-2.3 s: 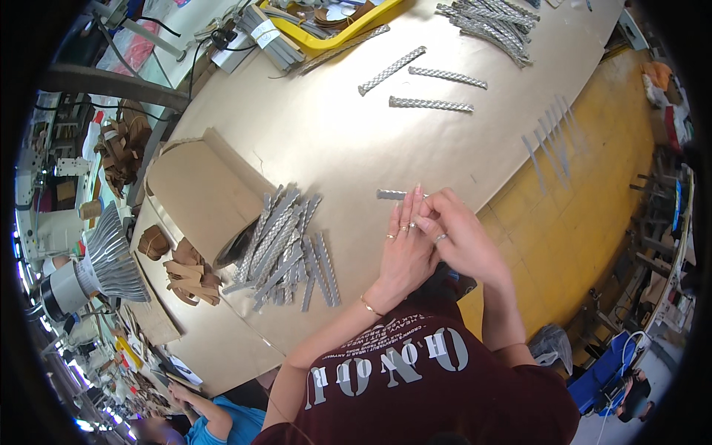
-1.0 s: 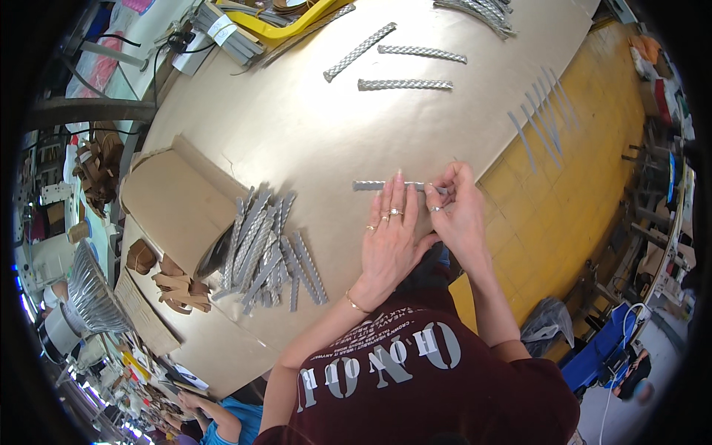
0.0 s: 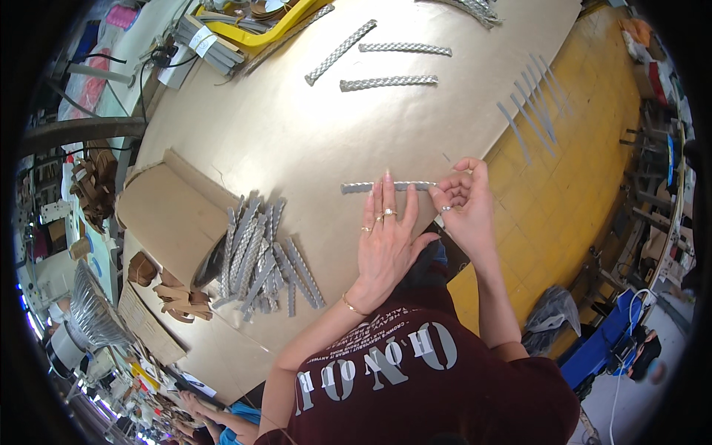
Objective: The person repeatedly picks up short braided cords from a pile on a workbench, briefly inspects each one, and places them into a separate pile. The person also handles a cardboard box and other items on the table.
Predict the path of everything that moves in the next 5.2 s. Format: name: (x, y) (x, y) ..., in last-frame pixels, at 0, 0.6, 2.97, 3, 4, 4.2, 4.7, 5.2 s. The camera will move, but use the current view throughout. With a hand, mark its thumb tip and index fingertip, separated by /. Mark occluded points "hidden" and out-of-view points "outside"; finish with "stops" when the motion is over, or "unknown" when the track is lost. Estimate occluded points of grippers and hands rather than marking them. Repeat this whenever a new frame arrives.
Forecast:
silver braided cord: (388, 186) (389, 186) (248, 205) (240, 210) (254, 261) hidden hidden hidden
silver braided cord: (389, 82) (389, 82) (389, 82) (389, 82) (389, 82) (389, 82) (366, 138) (382, 180)
right hand: (435, 188)/(454, 166) (438, 190)/(460, 175) (414, 143)/(414, 116) (401, 144)/(399, 117) (364, 165)/(361, 155) (390, 114)/(391, 99) (373, 144)/(375, 140) (510, 119)/(515, 121)

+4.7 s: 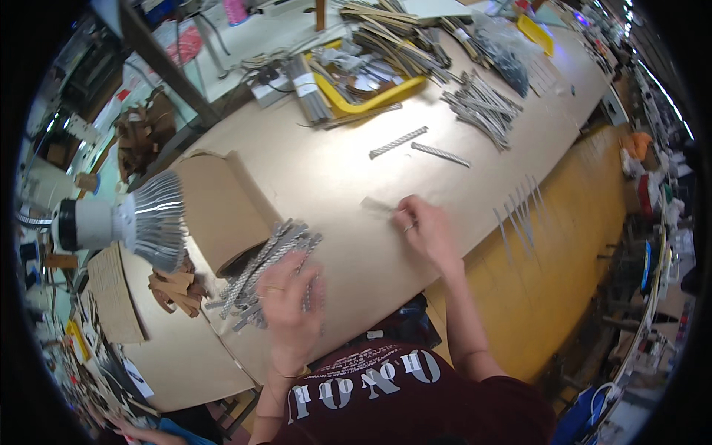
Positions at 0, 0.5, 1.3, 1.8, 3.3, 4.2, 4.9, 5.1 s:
silver braided cord: (395, 211) (397, 246) stops
flat gray backing strip: (503, 236) (503, 227) (392, 287) (390, 252) (390, 246) stops
left hand: (319, 284)/(312, 266) (400, 287)/(395, 247) (365, 279)/(365, 279) (356, 260)/(357, 245) (362, 265)/(362, 245) (362, 269)/(362, 241) (376, 275)/(376, 243) (381, 275)/(376, 243)
right hand: (398, 218)/(400, 215) (500, 221)/(503, 224) (386, 288)/(390, 286) (389, 252)/(393, 251) (383, 242)/(387, 247) (389, 244)/(395, 247) (389, 244)/(399, 248) (404, 250)/(415, 257)

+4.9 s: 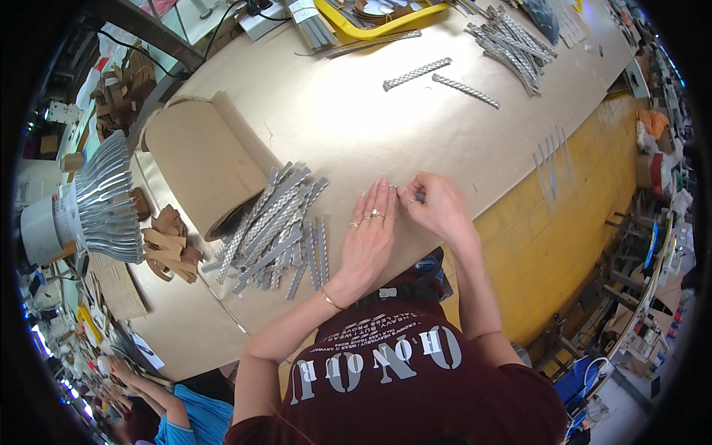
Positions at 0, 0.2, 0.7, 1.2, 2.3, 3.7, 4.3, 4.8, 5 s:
left hand: (389, 223)/(389, 188) (395, 224)/(389, 187) (392, 225)/(392, 190) (411, 225)/(408, 188) (420, 228)/(422, 189) unknown
right hand: (405, 189)/(415, 194) (423, 197)/(434, 205) (425, 197)/(435, 203) (423, 194)/(435, 201) (443, 201)/(449, 205) (453, 205)/(453, 207) (455, 228)/(455, 202) stops

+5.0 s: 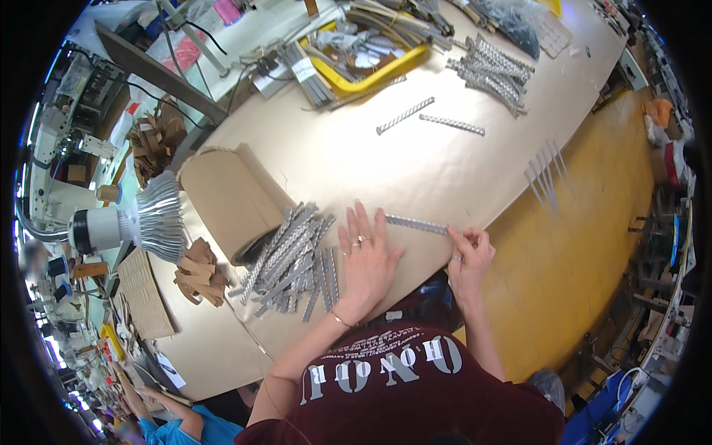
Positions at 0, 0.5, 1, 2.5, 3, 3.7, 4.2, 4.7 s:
silver braided cord: (414, 224) (361, 247) hidden hidden hidden hidden hidden hidden
silver braided cord: (453, 123) (449, 123) (421, 217) (410, 229) stops
flat gray backing strip: (414, 224) (361, 247) hidden hidden hidden hidden hidden hidden
flat gray backing strip: (534, 190) (534, 190) (534, 190) (414, 268) (405, 247) (410, 232) stops
left hand: (401, 248)/(380, 210) (349, 258)/(346, 254) (403, 269)/(393, 232) (394, 275)/(394, 267) (385, 258)/(382, 247) (387, 261)/(380, 243) stops
right hand: (458, 254)/(450, 226) (456, 134)/(464, 118) (419, 216)/(425, 209) (421, 269)/(430, 265) (400, 249)/(406, 247) (401, 232)/(405, 234) (399, 233)/(406, 236) (413, 229)/(421, 233)

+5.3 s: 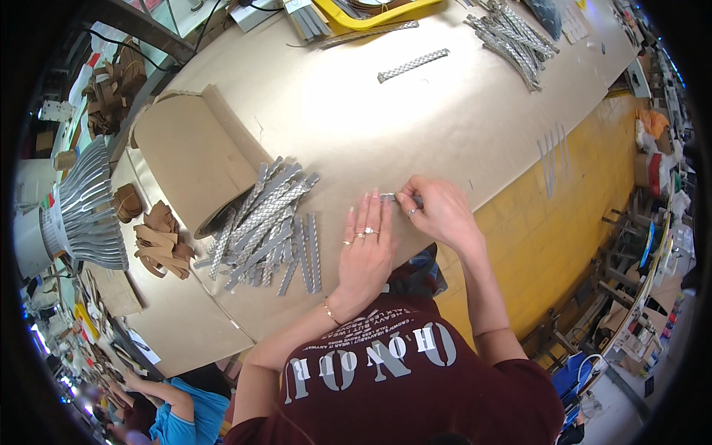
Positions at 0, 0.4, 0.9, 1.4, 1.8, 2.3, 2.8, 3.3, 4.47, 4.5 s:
left hand: (396, 241)/(385, 200) (410, 239)/(386, 197) (411, 235)/(392, 196) (418, 230)/(404, 194) (417, 232)/(406, 194) (423, 228)/(418, 189) unknown
right hand: (404, 195)/(411, 196) (421, 196)/(428, 198) (422, 195)/(427, 196) (436, 196)/(443, 200) (439, 194)/(443, 197) (446, 191)/(451, 195) (448, 190)/(451, 195) (466, 193)/(472, 187) (403, 204)/(411, 191) (399, 202)/(406, 190)

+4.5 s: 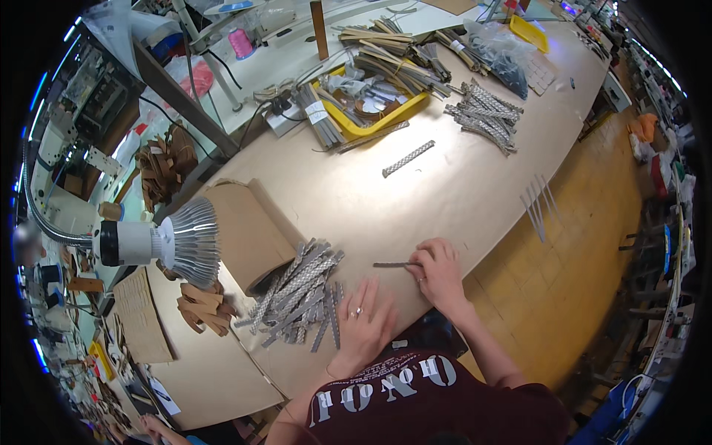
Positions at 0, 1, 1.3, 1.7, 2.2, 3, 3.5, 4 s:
silver braided cord: (403, 264) (333, 229) stops
silver braided cord: (408, 158) (415, 235) (434, 243) (407, 252) stops
flat gray backing strip: (403, 264) (333, 229) stops
flat gray backing strip: (532, 218) (532, 218) (532, 218) (532, 218) (530, 213) (406, 292) (403, 262) (406, 257)
left hand: (393, 312)/(389, 294) (413, 314)/(413, 295) (443, 291)/(440, 252) (421, 296)/(412, 260) (420, 295)/(410, 260) (384, 293)/(385, 288) (382, 283)/(373, 264) (391, 286)/(378, 262)
right hand: (410, 267)/(414, 257) (448, 228)/(448, 220) (465, 243)/(469, 238) (524, 222)/(530, 222) (525, 203)/(525, 215) (403, 291)/(411, 289) (395, 264)/(400, 264) (394, 254)/(399, 256)

